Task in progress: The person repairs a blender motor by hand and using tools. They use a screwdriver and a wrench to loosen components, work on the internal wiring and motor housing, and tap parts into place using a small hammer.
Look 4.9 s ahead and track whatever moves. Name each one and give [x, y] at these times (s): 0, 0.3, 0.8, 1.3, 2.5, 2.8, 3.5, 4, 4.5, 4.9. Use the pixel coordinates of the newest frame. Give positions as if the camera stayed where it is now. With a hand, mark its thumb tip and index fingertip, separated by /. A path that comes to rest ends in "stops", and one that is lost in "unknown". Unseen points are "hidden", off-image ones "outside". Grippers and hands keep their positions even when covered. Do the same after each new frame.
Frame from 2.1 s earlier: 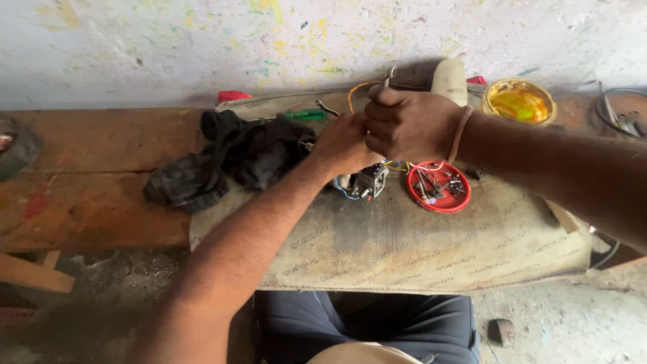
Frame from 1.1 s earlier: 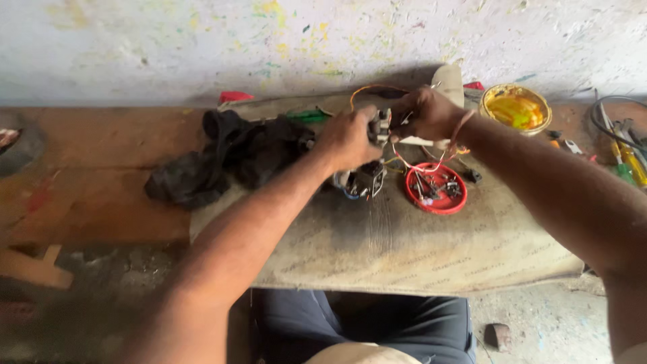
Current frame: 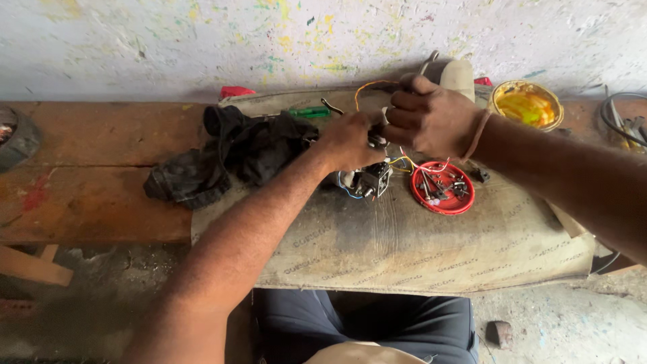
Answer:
metal ring wrench: [412, 83] [410, 83] [408, 83] [421, 75] [418, 132] [411, 214] [394, 219] [365, 232] [358, 235] [360, 227]
electric motor with wires: [364, 169] [364, 170] [363, 171] [366, 169] [362, 161] [368, 160] [379, 168] [374, 167] [363, 168] [363, 168]
left hand: [378, 152]/[378, 128] [379, 151]/[381, 137] [381, 152]/[376, 125] [381, 151]/[374, 132] [336, 196]/[352, 120] [338, 187]/[378, 121] [352, 194]/[381, 130] [350, 194]/[376, 130] [343, 240]/[349, 238] [353, 235]/[353, 226]
right hand: [402, 132]/[394, 126] [398, 134]/[389, 130] [396, 136]/[394, 133] [397, 135]/[398, 130] [420, 131]/[434, 125] [423, 235]/[414, 223] [394, 231]/[398, 221] [358, 233]/[374, 226] [350, 221]/[368, 216] [353, 233]/[356, 220]

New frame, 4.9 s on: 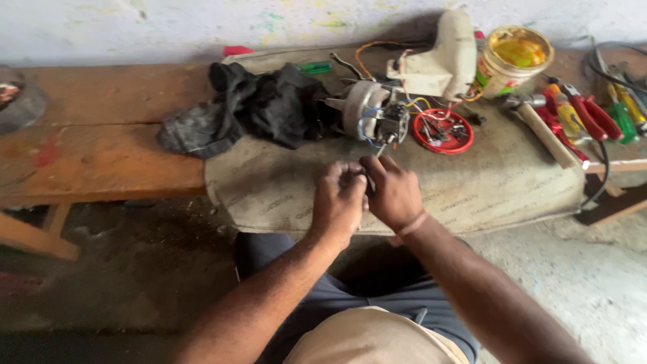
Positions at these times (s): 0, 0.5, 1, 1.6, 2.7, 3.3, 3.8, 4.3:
metal ring wrench: [370, 168] [359, 181] [360, 176] [370, 149] [379, 186] [362, 179] [366, 167] [360, 165]
left hand: [364, 175]/[363, 168] [372, 147]/[367, 78] [379, 143]/[361, 78] [372, 128]/[365, 80] [380, 147]/[365, 78] [381, 147]/[362, 78] [372, 132]/[363, 77] [371, 134]/[366, 80]
right hand: [363, 173]/[366, 161] [353, 170]/[363, 162] [351, 170]/[364, 163] [361, 143]/[373, 145] [379, 191]/[376, 176] [358, 182]/[362, 166] [361, 165]/[368, 156] [357, 164]/[363, 155]

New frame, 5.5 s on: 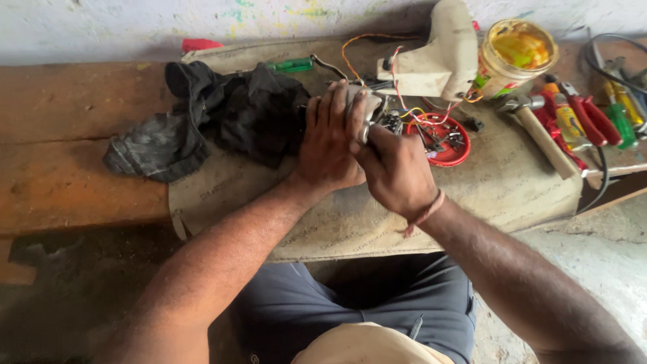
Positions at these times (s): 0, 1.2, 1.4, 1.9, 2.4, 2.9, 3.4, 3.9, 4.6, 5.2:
metal ring wrench: [366, 134] [350, 195] [346, 199] [347, 200] [344, 191] [354, 181] [357, 149] [354, 185] [427, 36] [413, 30]
electric motor with wires: [366, 111] [365, 125] [365, 124] [365, 125] [365, 126] [367, 125] [365, 115] [365, 119] [361, 125] [358, 111]
white plastic housing: [440, 61] [440, 61] [440, 61] [440, 61] [440, 61] [440, 61] [440, 61] [440, 61] [454, 57] [457, 39]
left hand: [369, 140]/[360, 90] [368, 144]/[358, 90] [371, 151]/[358, 95] [376, 155]/[359, 94] [366, 145]/[359, 94] [363, 135]/[360, 95] [367, 145]/[359, 96] [356, 141]/[365, 93] [335, 109]/[305, 118] [358, 92]/[301, 89]
right hand: [356, 146]/[368, 151] [347, 196]/[354, 186] [341, 209]/[345, 195] [342, 212]/[345, 198] [351, 190]/[353, 182] [353, 181]/[358, 172] [352, 164]/[359, 150] [350, 186]/[359, 178] [423, 70]/[415, 49] [411, 90]/[410, 45]

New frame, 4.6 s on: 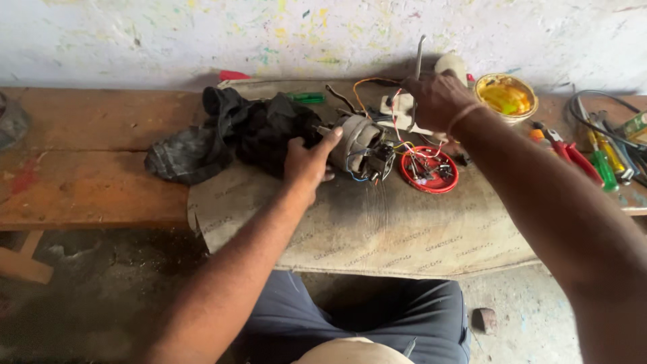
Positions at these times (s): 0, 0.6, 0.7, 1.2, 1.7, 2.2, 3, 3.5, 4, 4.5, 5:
metal ring wrench: [418, 79] [410, 75] [407, 78] [413, 79] [410, 81] [418, 77] [401, 190] [428, 169] [372, 117] [359, 105] [317, 161]
electric motor with wires: [361, 148] [360, 137] [356, 139] [357, 133] [357, 133] [357, 133] [367, 143] [358, 127] [353, 123] [348, 121] [358, 120]
white plastic housing: [441, 96] [447, 83] [445, 86] [446, 92] [447, 95] [447, 92] [436, 98] stops
left hand: [338, 131]/[314, 140] [358, 120]/[313, 117] [351, 114]/[311, 119] [331, 188]/[328, 204] [300, 275]/[304, 282] [324, 321]/[319, 320] [341, 159]/[385, 115] [344, 137]/[376, 99] [347, 157]/[359, 97] [354, 152]/[353, 94] [353, 142]/[355, 94]
right hand: [414, 106]/[409, 89] [408, 123]/[408, 87] [404, 121]/[406, 89] [401, 121]/[412, 91] [402, 117]/[409, 94] [412, 114]/[416, 83] [382, 196]/[386, 182] [403, 155]/[390, 156] [364, 117]/[366, 130] [345, 116]/[359, 132] [322, 171]/[330, 164]

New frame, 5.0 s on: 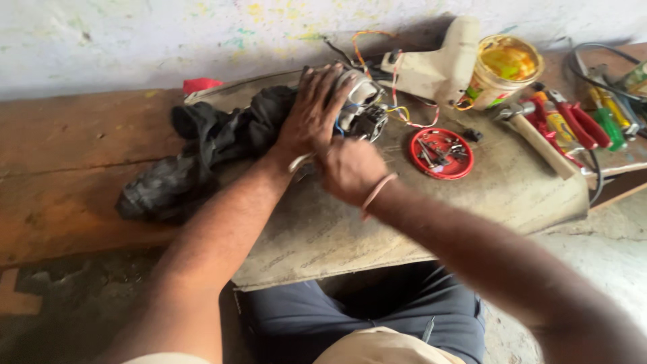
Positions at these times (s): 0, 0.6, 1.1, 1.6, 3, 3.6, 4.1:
metal ring wrench: [313, 156] [316, 123] [309, 129] [308, 128] [308, 123] [388, 202] [498, 148]
small hammer with wooden handle: [534, 140] [534, 140] [534, 140] [534, 140] [534, 140] [534, 140] [528, 125]
left hand: [351, 129]/[350, 74] [341, 110]/[335, 69] [338, 106]/[332, 68] [336, 105]/[332, 70] [343, 111]/[334, 72] [345, 133]/[334, 70] [329, 132]/[343, 63]
right hand: [320, 167]/[328, 157] [320, 132]/[323, 108] [307, 136]/[319, 125] [312, 141]/[319, 124] [313, 137]/[319, 126] [402, 182]/[391, 151] [531, 133]/[535, 125]

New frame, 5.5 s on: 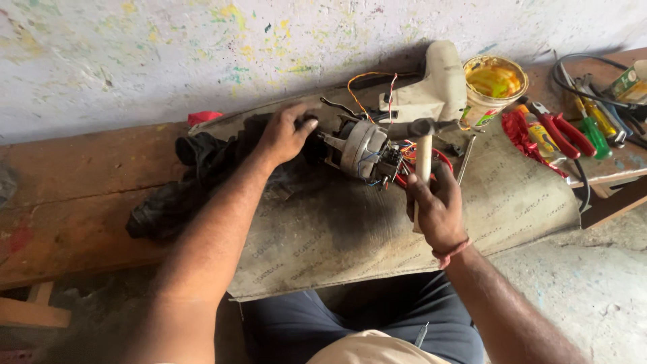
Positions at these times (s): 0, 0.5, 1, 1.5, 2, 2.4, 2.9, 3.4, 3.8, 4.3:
small hammer with wooden handle: [424, 162] [431, 185] [433, 189] [436, 157] [425, 150] [404, 146] [397, 142] [401, 146] [434, 226] [433, 250]
black cloth rag: [204, 170] [223, 157] [209, 160] stops
left hand: [315, 123]/[317, 107] [257, 133]/[258, 127] [319, 125]/[319, 120] [322, 124]/[320, 123] [318, 125]/[318, 119] [320, 126]/[321, 129] [323, 125]/[323, 123] [321, 122]/[321, 123] [340, 186]/[373, 122] [347, 179]/[377, 128]
right hand: [411, 176]/[418, 177] [418, 206]/[424, 199] [418, 209]/[426, 202] [424, 169]/[424, 172] [418, 156]/[417, 159] [396, 163]/[403, 165] [388, 163]/[397, 166] [392, 168]/[397, 162] [413, 239]/[416, 234] [413, 267]/[419, 260]

